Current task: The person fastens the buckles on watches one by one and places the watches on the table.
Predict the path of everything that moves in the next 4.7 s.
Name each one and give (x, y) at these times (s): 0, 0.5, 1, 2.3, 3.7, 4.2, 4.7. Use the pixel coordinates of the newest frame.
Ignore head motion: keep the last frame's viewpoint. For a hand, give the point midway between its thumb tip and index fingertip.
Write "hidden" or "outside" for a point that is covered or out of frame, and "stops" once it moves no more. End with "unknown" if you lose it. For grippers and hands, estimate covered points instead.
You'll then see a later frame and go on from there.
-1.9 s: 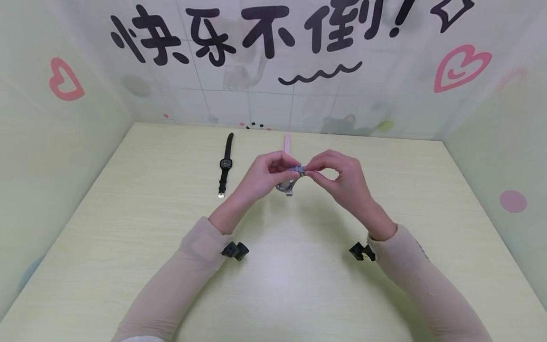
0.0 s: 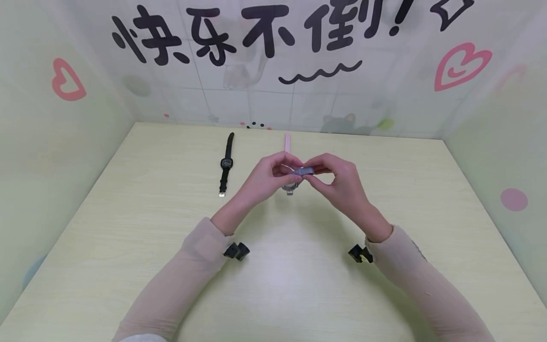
left hand: (294, 172) (290, 172) (288, 173) (285, 171) (283, 176) (276, 176) (275, 175)
right hand: (296, 172) (299, 172) (299, 172) (292, 171) (286, 177) (289, 176) (291, 177)

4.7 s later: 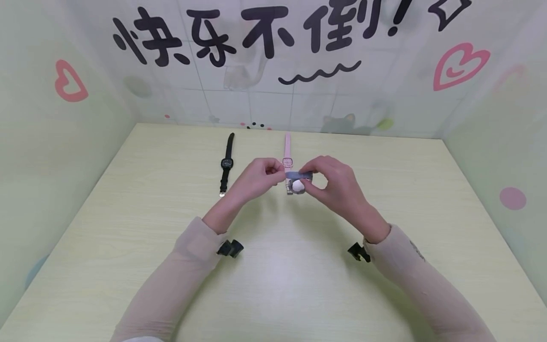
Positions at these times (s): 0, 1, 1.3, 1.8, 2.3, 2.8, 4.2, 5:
left hand: (277, 176) (284, 175) (286, 181) (285, 182) (285, 176) (285, 174) (289, 178) (285, 171)

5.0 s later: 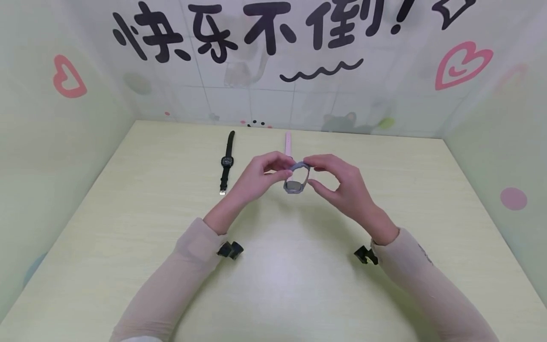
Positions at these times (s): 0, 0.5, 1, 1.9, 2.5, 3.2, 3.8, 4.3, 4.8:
blue-gray watch: (297, 179) (297, 176) (300, 177) (308, 170) stops
right hand: (299, 172) (298, 175) (298, 176) (308, 167) (308, 169) (307, 170) (307, 169) stops

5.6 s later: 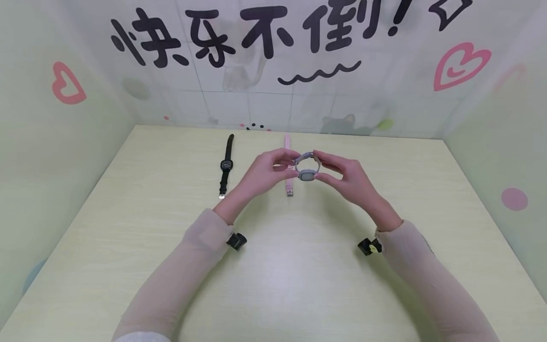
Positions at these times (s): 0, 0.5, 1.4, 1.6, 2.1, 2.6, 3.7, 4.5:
blue-gray watch: (307, 167) (309, 165) (312, 169) (312, 172) (314, 178) stops
left hand: (291, 165) (294, 162) (298, 166) (298, 169) (301, 176) (301, 177) (286, 167) (280, 176)
right hand: (306, 165) (308, 163) (309, 166) (310, 168) (312, 175) (313, 173) (307, 163) (289, 153)

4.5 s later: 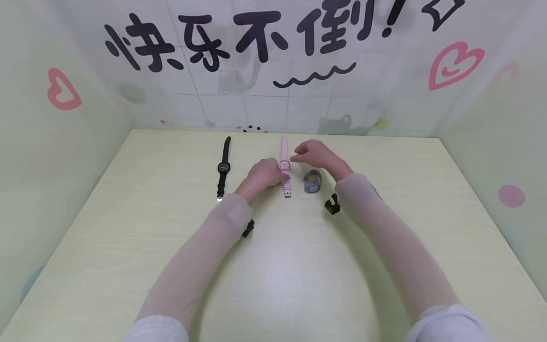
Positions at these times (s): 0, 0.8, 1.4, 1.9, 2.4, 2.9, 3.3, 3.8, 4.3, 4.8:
pink watch: (285, 165) (286, 168) (286, 168) (288, 165) (287, 165) (290, 165) (291, 169) (293, 173) (296, 177) (292, 179)
left hand: (277, 179) (275, 182) (274, 183) (274, 179) (272, 173) (279, 162) (272, 155) (264, 151) stops
right hand: (286, 156) (283, 149) (283, 148) (284, 145) (285, 145) (285, 148) (290, 153) (298, 152) (304, 149) (298, 154)

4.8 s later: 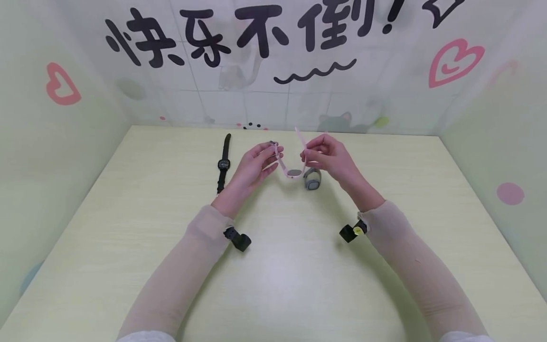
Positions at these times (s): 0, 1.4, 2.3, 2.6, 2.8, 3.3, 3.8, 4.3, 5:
left hand: (269, 146) (275, 146) (286, 155) (287, 157) (289, 160) (290, 162) (293, 163) stops
right hand: (299, 150) (293, 157) (292, 161) (292, 159) (288, 155) (283, 155) (288, 151) (289, 152) (293, 154)

